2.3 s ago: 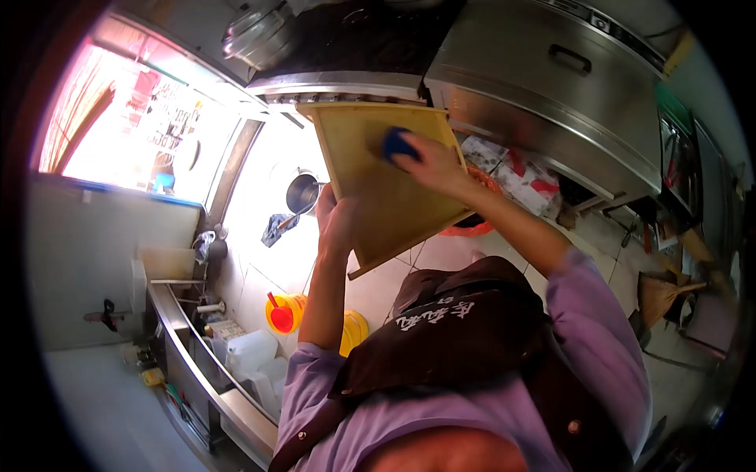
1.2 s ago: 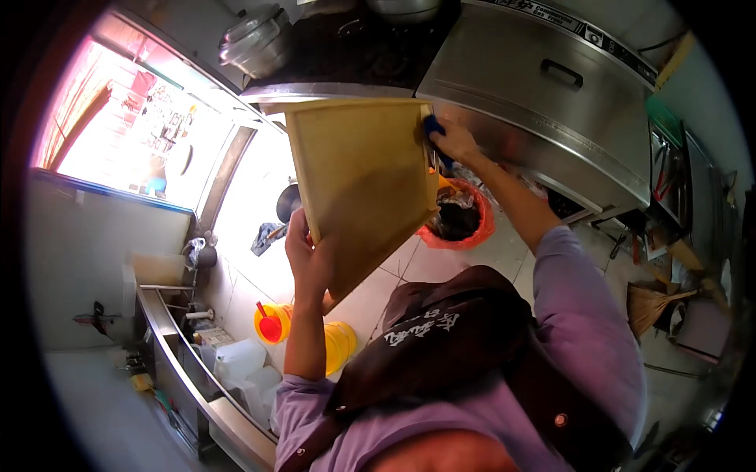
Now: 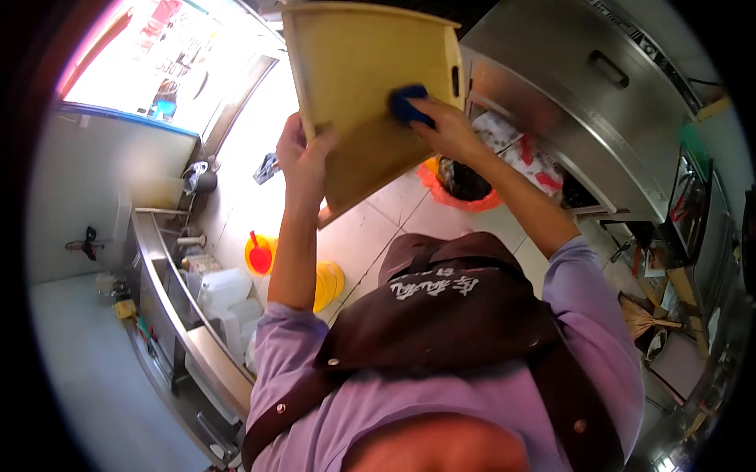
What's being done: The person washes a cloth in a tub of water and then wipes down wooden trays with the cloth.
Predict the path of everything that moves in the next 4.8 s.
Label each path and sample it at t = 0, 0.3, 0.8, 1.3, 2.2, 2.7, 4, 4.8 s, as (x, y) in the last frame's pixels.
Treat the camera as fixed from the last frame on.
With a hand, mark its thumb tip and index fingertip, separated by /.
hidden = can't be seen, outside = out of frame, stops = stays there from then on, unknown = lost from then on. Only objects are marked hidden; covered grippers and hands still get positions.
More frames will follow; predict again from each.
wooden tray: (369, 94) (379, 91) (385, 91) (387, 92) (381, 99) (382, 85) (344, 83) (333, 83)
blue cloth: (410, 105) (350, 138) (367, 176) (380, 170) (446, 136) (456, 127) (500, 119) (500, 128)
left hand: (329, 137)/(323, 119) (318, 109)/(325, 107) (333, 113)/(332, 109) (342, 129)/(338, 123) (341, 137)/(332, 125) (332, 142)/(320, 127) (297, 163)/(278, 136) (292, 161)/(272, 135)
right hand: (414, 125)/(407, 101) (365, 174)/(339, 157) (387, 200)/(364, 194) (398, 202)/(378, 190) (443, 155)/(448, 141) (461, 145)/(461, 131) (500, 116)/(489, 105) (499, 117)/(501, 111)

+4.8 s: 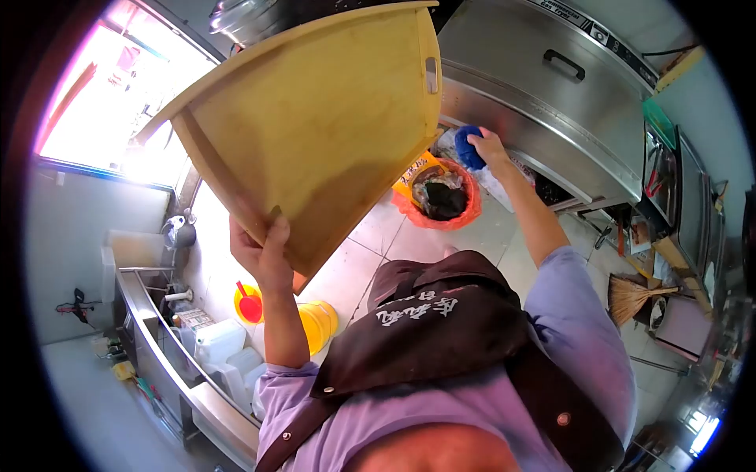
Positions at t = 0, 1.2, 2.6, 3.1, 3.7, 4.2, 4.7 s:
wooden tray: (310, 132) (278, 140) (324, 110) (338, 128) (328, 139) (374, 149) (364, 163)
blue cloth: (469, 146) (477, 143) (452, 122) (437, 133) (467, 168) (364, 118) (469, 143)
left hand: (281, 217)/(256, 191) (246, 228)/(221, 205) (306, 247)/(262, 208) (343, 260)/(298, 227) (285, 226)/(270, 197) (311, 231)/(301, 196) (312, 241)/(302, 206)
right hand: (467, 136)/(468, 130) (484, 137)/(479, 128) (453, 111)/(464, 113) (438, 116)/(444, 116) (462, 168)/(457, 156) (370, 110)/(342, 97) (472, 126)/(466, 114)

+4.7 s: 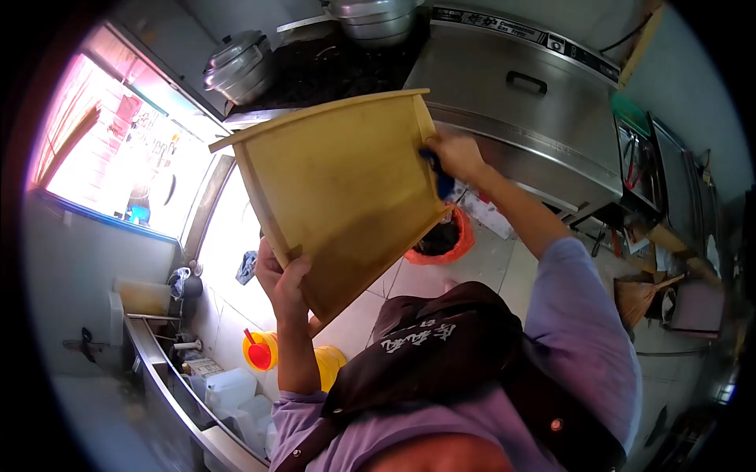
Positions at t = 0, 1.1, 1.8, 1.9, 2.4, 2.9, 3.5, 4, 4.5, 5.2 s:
wooden tray: (340, 195) (343, 194) (360, 186) (360, 186) (342, 193) (332, 196) (331, 183) (311, 183) (313, 180) (320, 172)
blue cloth: (438, 171) (341, 136) (291, 135) (290, 134) (322, 151) (414, 167) (312, 240) (363, 210) (395, 184) (338, 248)
left hand: (303, 261)/(293, 233) (303, 245)/(295, 219) (324, 235)/(314, 210) (322, 234)/(313, 211) (310, 240)/(301, 217) (293, 245)/(286, 227) (279, 205)/(286, 198) (273, 202)/(273, 199) (282, 209)/(275, 203) (295, 198)/(285, 191)
right hand: (438, 156)/(433, 146) (337, 137)/(338, 104) (298, 138)/(285, 121) (303, 143)/(285, 130) (320, 142)/(293, 124) (405, 142)/(408, 129) (325, 256)/(303, 248) (363, 211)/(346, 202) (398, 189)/(390, 180) (349, 250)/(331, 242)

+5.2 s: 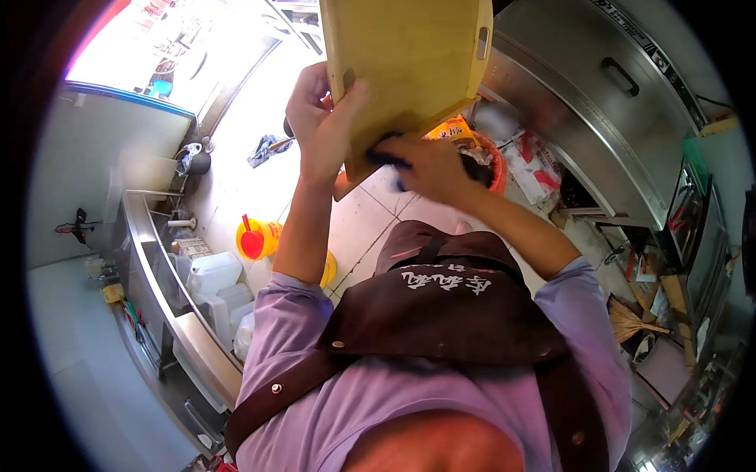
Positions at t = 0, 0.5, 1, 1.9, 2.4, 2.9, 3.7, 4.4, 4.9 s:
wooden tray: (404, 61) (383, 54) (395, 55) (389, 45) (383, 58) (401, 33) (407, 53) (436, 76) (425, 85)
blue cloth: (387, 158) (377, 156) (372, 166) (502, 110) (508, 126) (512, 102) (512, 98) (577, 35) (574, 103)
left hand: (360, 82)/(347, 70) (340, 83)/(327, 72) (353, 86)/(335, 71) (329, 111)/(312, 76) (331, 128)/(314, 96) (340, 131)/(307, 89) (389, 172)/(346, 123) (320, 143)/(322, 112) (317, 146)/(321, 115)
right hand: (398, 165)/(380, 149) (388, 167)/(369, 154) (381, 178)/(363, 162) (498, 118)/(501, 95) (505, 115)/(501, 107) (529, 99)/(517, 100) (499, 88)/(502, 87) (570, 27)/(558, 38) (596, 71)/(579, 83)

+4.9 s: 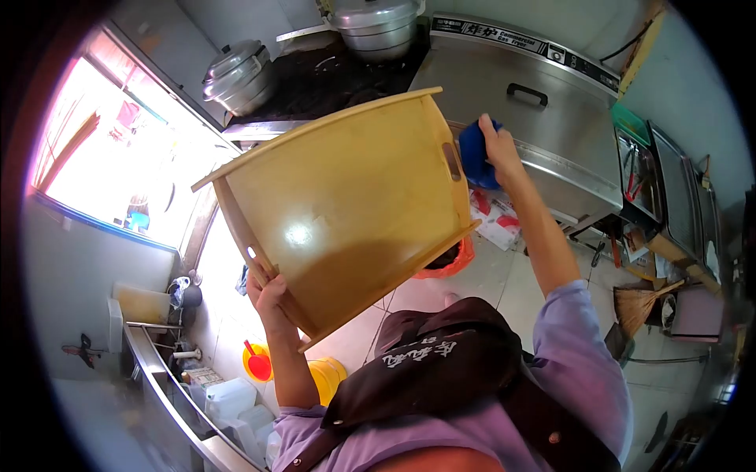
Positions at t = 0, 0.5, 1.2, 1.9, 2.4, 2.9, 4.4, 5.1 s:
wooden tray: (343, 206) (350, 215) (326, 213) (314, 215) (316, 217) (315, 214) (310, 192) (302, 192)
blue cloth: (477, 156) (457, 157) (439, 190) (483, 193) (478, 165) (451, 137) (415, 204) (357, 242)
left hand: (279, 279)/(277, 253) (298, 286)/(286, 247) (291, 288)/(276, 258) (270, 281)/(256, 251) (272, 282)/(259, 250) (270, 281)/(259, 250) (273, 257)/(262, 229) (265, 254)/(255, 228)
right hand: (483, 117)/(476, 134) (452, 111)/(474, 98) (461, 173)/(460, 160) (508, 174)/(506, 184) (477, 120)/(478, 135) (488, 126)/(463, 115) (422, 212)/(420, 208) (362, 277)/(351, 275)

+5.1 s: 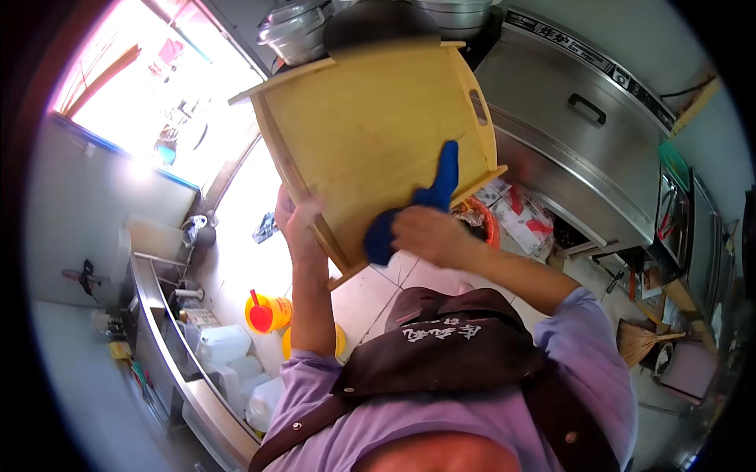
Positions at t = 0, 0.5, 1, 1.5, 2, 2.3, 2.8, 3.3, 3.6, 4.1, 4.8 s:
wooden tray: (372, 144) (365, 130) (371, 151) (381, 136) (439, 173) (450, 202) (414, 176) (389, 144) (408, 123) (417, 170) (443, 212)
blue cloth: (413, 210) (450, 172) (506, 177) (425, 199) (403, 26) (424, 86) (537, 94) (535, 178) (507, 182) (525, 150) (515, 167)
left hand: (318, 200)/(311, 172) (320, 183)/(309, 158) (316, 193)/(308, 166) (330, 184)/(323, 160) (379, 209)/(375, 174) (371, 240)/(374, 206) (315, 243)/(312, 200) (297, 222)/(293, 189) (324, 226)/(308, 190) (360, 225)/(344, 202) (402, 222)/(396, 206)
right hand: (410, 246)/(400, 242) (416, 198)/(391, 190) (504, 162)/(491, 140) (451, 208)/(442, 198) (402, 73)/(387, 25) (423, 108)/(426, 81) (540, 98)/(517, 101) (559, 148)/(532, 147) (534, 136)/(510, 131) (494, 152)/(496, 132) (483, 172)/(489, 152)

